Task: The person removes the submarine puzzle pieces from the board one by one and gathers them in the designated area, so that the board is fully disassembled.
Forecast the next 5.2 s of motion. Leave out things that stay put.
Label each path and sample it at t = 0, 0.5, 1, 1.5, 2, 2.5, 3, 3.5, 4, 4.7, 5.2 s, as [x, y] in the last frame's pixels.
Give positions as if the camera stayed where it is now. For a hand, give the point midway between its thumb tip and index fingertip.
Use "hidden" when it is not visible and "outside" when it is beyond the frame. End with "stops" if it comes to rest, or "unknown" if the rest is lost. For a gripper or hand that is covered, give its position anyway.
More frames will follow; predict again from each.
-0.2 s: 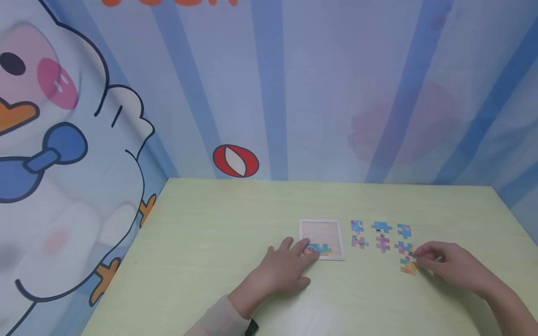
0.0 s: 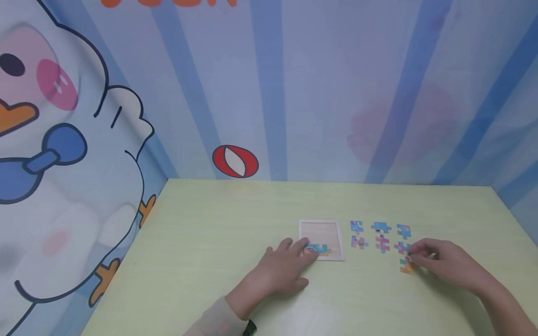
teal puzzle piece with orange edge: [323, 250] [323, 250] [323, 250] [323, 250] [321, 249] [321, 248] [331, 248] [362, 251] [382, 261] [383, 262] [386, 263]
right hand: [395, 249] [363, 243] [330, 242] [320, 244] [321, 245] [321, 242] [331, 238] [359, 242] [377, 250] [377, 250] [372, 245]

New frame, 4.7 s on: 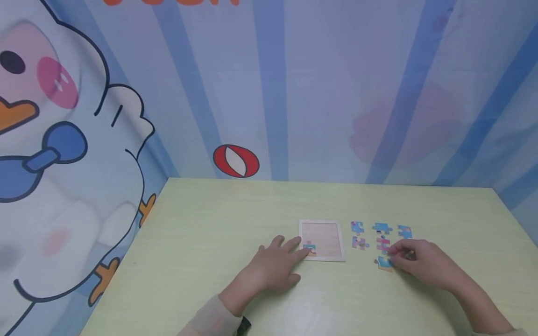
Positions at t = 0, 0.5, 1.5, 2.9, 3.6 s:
blue and orange puzzle piece with pink tab: [309, 248] [309, 248] [309, 248] [310, 249] [341, 249]
right hand: [378, 251] [373, 246] [315, 241] [311, 239] [339, 237]

